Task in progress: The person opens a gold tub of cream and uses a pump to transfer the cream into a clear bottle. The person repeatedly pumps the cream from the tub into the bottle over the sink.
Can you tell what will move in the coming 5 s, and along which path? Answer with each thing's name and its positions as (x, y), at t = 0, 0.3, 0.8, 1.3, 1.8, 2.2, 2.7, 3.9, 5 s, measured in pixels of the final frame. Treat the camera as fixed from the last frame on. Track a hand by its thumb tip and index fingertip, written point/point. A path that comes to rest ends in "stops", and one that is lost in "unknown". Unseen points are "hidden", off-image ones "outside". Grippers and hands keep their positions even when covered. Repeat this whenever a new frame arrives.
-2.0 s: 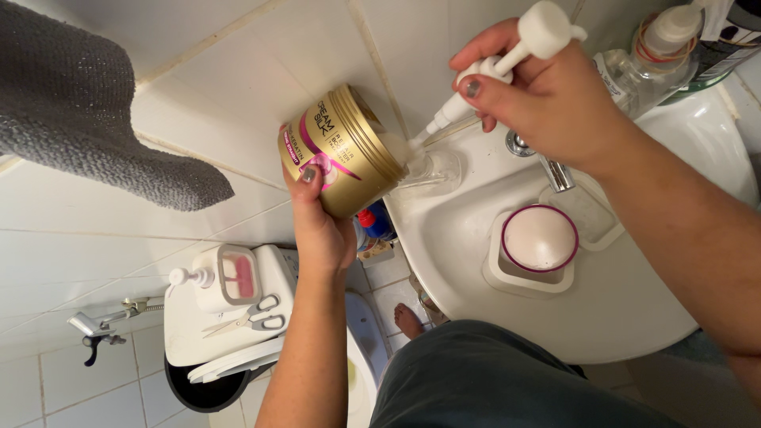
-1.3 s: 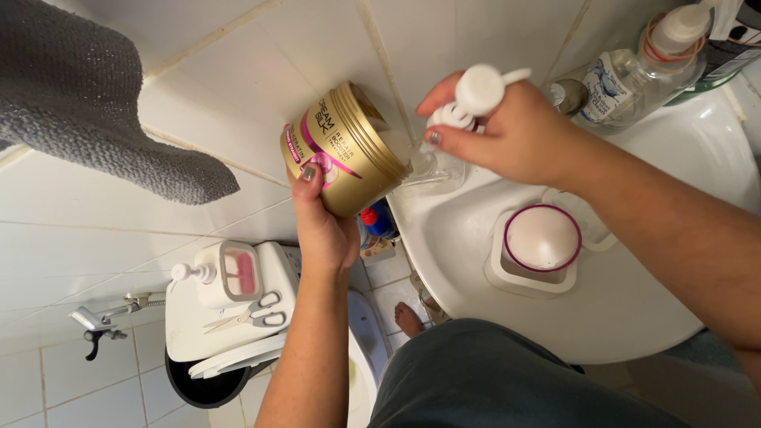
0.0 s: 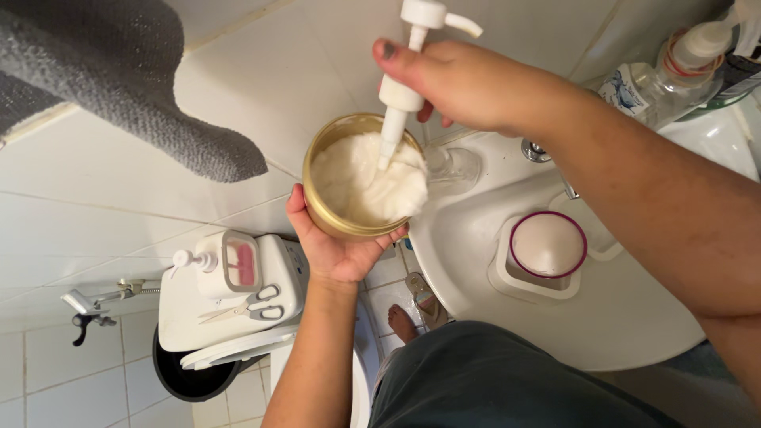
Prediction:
gold tub of cream: (364, 175) (339, 180) (342, 180) (365, 178) (367, 177) (363, 175) (368, 173) (366, 172) (373, 171)
white pump head with stem: (403, 86) (373, 91) (375, 94) (397, 98) (398, 98) (396, 98) (411, 100) (409, 102) (419, 104)
small clear bottle: (454, 168) (454, 168) (454, 168) (454, 168) (454, 168) (455, 152) (450, 156) (433, 152) (450, 152)
left hand: (294, 189)/(356, 157) (282, 191)/(349, 153) (285, 192)/(346, 154) (312, 194)/(362, 150) (320, 193)/(368, 149) (310, 192)/(361, 147) (316, 191)/(362, 150) (316, 192)/(361, 151) (323, 190)/(367, 151)
right hand: (388, 46)/(395, 100) (450, 85)/(425, 109) (430, 117)/(435, 146) (443, 119)/(446, 146) (451, 202)/(461, 132) (456, 174)/(449, 135) (457, 177)/(460, 141) (463, 175)/(453, 144) (449, 170)/(445, 133)

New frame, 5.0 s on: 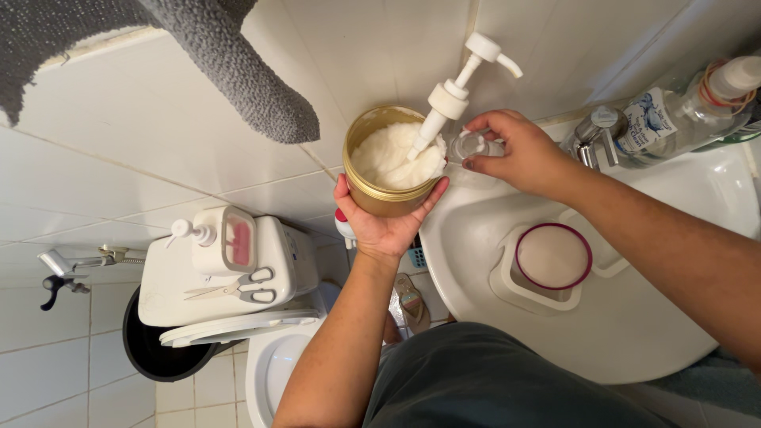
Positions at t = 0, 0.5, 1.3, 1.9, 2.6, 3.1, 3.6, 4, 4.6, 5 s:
gold tub of cream: (394, 160) (394, 161) (393, 161) (384, 170) (411, 159) (404, 141) (400, 141) stops
white pump head with stem: (449, 99) (449, 99) (449, 101) (439, 112) (498, 100) (586, 77) (539, 111) (544, 102) (566, 95) (562, 90)
small clear bottle: (474, 150) (466, 164) (464, 167) (486, 161) stops
left hand: (343, 173)/(389, 141) (342, 173)/(393, 140) (343, 174)/(390, 141) (327, 180)/(377, 146) (358, 162)/(389, 138) (361, 164)/(358, 114) (356, 159)/(377, 131) (357, 160)/(371, 129) (364, 162)/(372, 131) (361, 155)/(358, 119)
right hand: (469, 168)/(468, 132) (471, 165)/(469, 130) (473, 169)/(478, 137) (491, 180)/(503, 122) (535, 70)/(533, 74) (639, 54)/(631, 65) (567, 98)/(573, 89) (573, 88)/(579, 78) (598, 75)/(605, 69) (589, 70)/(595, 61)

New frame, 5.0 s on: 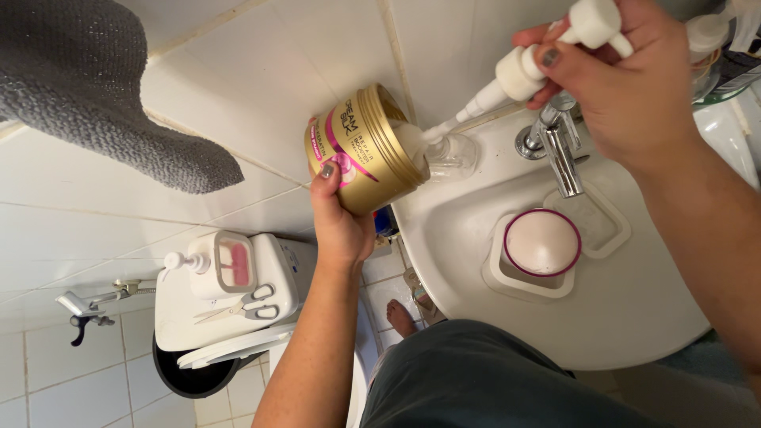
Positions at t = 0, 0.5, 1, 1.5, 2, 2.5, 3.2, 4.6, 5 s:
white pump head with stem: (523, 71) (471, 89) (470, 107) (468, 88) (489, 78) (547, 39) (525, 55) (531, 54) (499, 89)
left hand: (327, 166)/(325, 125) (316, 164)/(339, 132) (316, 164)/(342, 135) (315, 165)/(343, 135) (316, 165)/(343, 135) (292, 168)/(328, 130) (334, 172)/(320, 120) (330, 172)/(343, 130) (320, 181)/(336, 138)
right hand: (549, 46)/(554, 35) (480, 78)/(487, 65) (479, 111)/(481, 87) (477, 83)/(475, 61) (511, 71)/(500, 53) (582, 10)/(574, 17) (546, 25)/(540, 19) (549, 24)/(545, 16) (505, 79)/(511, 61)

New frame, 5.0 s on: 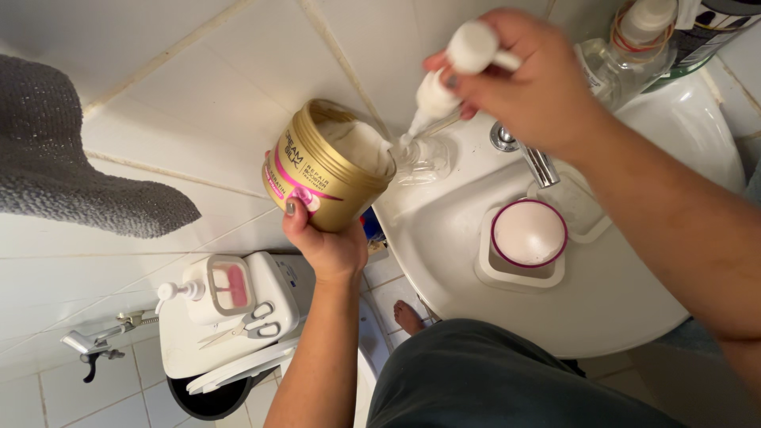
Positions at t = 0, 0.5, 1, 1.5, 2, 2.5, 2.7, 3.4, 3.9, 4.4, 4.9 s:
gold tub of cream: (329, 164) (324, 184) (348, 228) (375, 233) (384, 230) (382, 226) (380, 226) (380, 230) (367, 233) stops
white pump head with stem: (441, 90) (410, 140) (381, 157) stops
left hand: (289, 200)/(303, 155) (283, 218)/(306, 180) (306, 253)/(324, 215) (331, 250)/(360, 216) (339, 245)/(374, 217) (337, 238)/(372, 213) (334, 238)/(370, 212) (327, 238)/(371, 213) (315, 241)/(360, 214) (320, 238)/(364, 213) (311, 238)/(365, 211)
right hand: (450, 79)/(454, 61) (419, 150)/(416, 95) (424, 198)/(421, 165) (433, 195)/(403, 182) (437, 212)/(420, 180) (429, 214)/(408, 174) (420, 208)/(395, 174) (425, 216)/(390, 204) (419, 218)/(379, 181) (425, 219)/(401, 183) (451, 232)/(398, 213)

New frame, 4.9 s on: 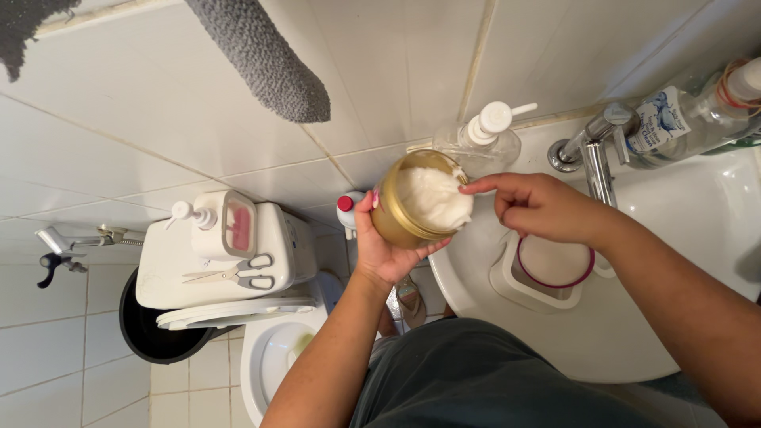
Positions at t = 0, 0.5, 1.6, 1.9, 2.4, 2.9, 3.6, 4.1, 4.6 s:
gold tub of cream: (422, 199) (395, 182) (387, 161) (394, 158) (414, 149) (426, 144) stops
white pump head with stem: (487, 125) (487, 125) (557, 87) (578, 73) (589, 106) (575, 117) (592, 96) (589, 88) (541, 87)
left hand: (366, 191)/(420, 183) (338, 182)/(393, 165) (329, 161)/(375, 137) (338, 157)/(383, 138) (367, 164)/(393, 138) (374, 140)/(416, 131) (375, 145)/(410, 134) stops
right hand: (511, 221)/(464, 190) (481, 160)/(498, 99) (548, 81)/(547, 60) (575, 67)/(570, 44) (604, 101)/(594, 90) (579, 126)/(574, 117) (599, 102)/(591, 94) (590, 96)/(581, 75) (526, 95)/(511, 80)

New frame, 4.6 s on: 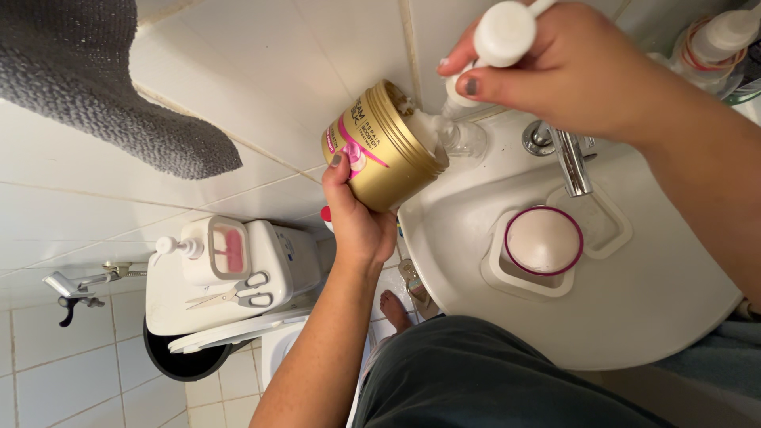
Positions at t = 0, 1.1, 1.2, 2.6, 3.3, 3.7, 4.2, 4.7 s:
white pump head with stem: (471, 81) (495, 57) (494, 61) (517, 104) (530, 83) (525, 87) (534, 85) (535, 80)
right hand: (469, 86)/(453, 71) (504, 51)/(486, 38) (503, 55)/(485, 41) (538, 100)/(523, 86) (547, 81)/(535, 59) (541, 81)/(529, 62) (549, 82)/(537, 63) (553, 76)/(542, 57)

